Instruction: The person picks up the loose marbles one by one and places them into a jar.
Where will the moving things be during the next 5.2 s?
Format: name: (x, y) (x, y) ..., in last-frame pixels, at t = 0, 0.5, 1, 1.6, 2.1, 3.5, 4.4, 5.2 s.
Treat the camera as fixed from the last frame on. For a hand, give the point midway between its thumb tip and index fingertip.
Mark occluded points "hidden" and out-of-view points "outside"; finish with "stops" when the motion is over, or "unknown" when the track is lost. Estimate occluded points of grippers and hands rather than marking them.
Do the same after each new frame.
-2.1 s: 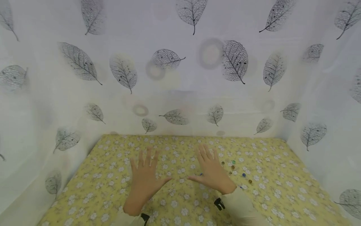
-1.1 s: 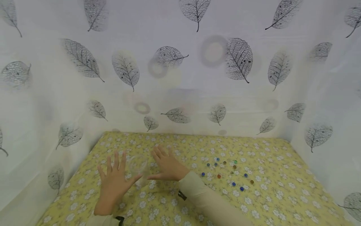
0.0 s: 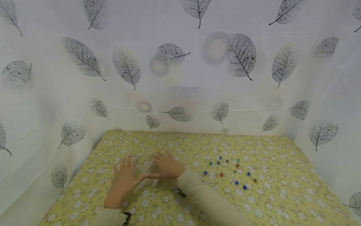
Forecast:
clear jar: (146, 166) (157, 165) (173, 167) (183, 169) stops
left hand: (143, 165) (155, 163) (170, 166) (183, 169) stops
right hand: (148, 166) (160, 164) (172, 167) (184, 172) (186, 172) (248, 170) (254, 184) (256, 183)

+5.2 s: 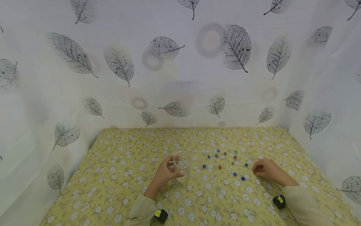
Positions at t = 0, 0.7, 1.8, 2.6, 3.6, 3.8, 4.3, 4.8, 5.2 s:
amber marble: (254, 172) (246, 158) (199, 150) (187, 156) hidden hidden hidden hidden hidden
right hand: (253, 175) (245, 161) (197, 152) (185, 157) (219, 155) (231, 156) (245, 161) (246, 164) (245, 166)

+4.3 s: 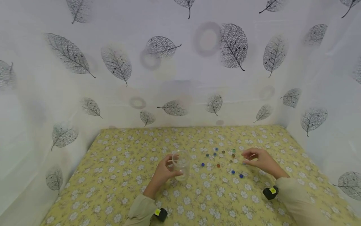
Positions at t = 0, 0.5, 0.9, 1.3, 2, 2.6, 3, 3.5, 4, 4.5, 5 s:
light blue marble: (244, 163) (244, 163) (244, 163) (244, 162) (244, 162) (244, 162) (244, 155) (239, 146) (223, 144) (204, 146) (189, 151)
right hand: (243, 159) (244, 162) (243, 164) (242, 165) (243, 165) (243, 164) (243, 157) (237, 148) (222, 146) (202, 148) (187, 153)

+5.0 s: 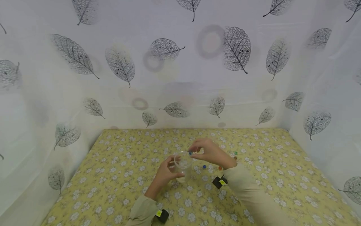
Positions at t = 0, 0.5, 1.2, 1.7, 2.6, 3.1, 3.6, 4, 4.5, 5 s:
light blue marble: (191, 153) (188, 154) (183, 168) (180, 179) stops
right hand: (189, 155) (187, 156) (198, 154) (223, 157) (241, 174) (241, 182) stops

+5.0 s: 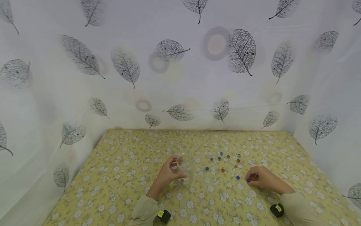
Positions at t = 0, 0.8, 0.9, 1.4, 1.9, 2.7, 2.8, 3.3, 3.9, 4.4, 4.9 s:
dark blue marble: (248, 181) (240, 161) (238, 159) (223, 151) (209, 148) (196, 153) (195, 153) (192, 155) hidden hidden hidden
right hand: (247, 184) (240, 163) (237, 161) (222, 153) (208, 150) (194, 154) (193, 154) (190, 156) (197, 153) (219, 157) (232, 168)

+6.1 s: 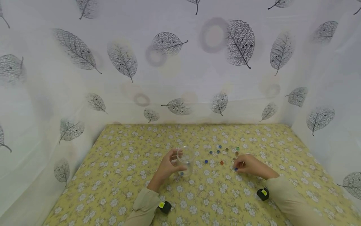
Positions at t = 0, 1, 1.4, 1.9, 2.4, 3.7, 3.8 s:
dark blue marble: (236, 169) (236, 164) (230, 154) (216, 145) (204, 143) (191, 155) hidden
right hand: (235, 171) (235, 166) (230, 156) (215, 147) (202, 144) (189, 152) (190, 152)

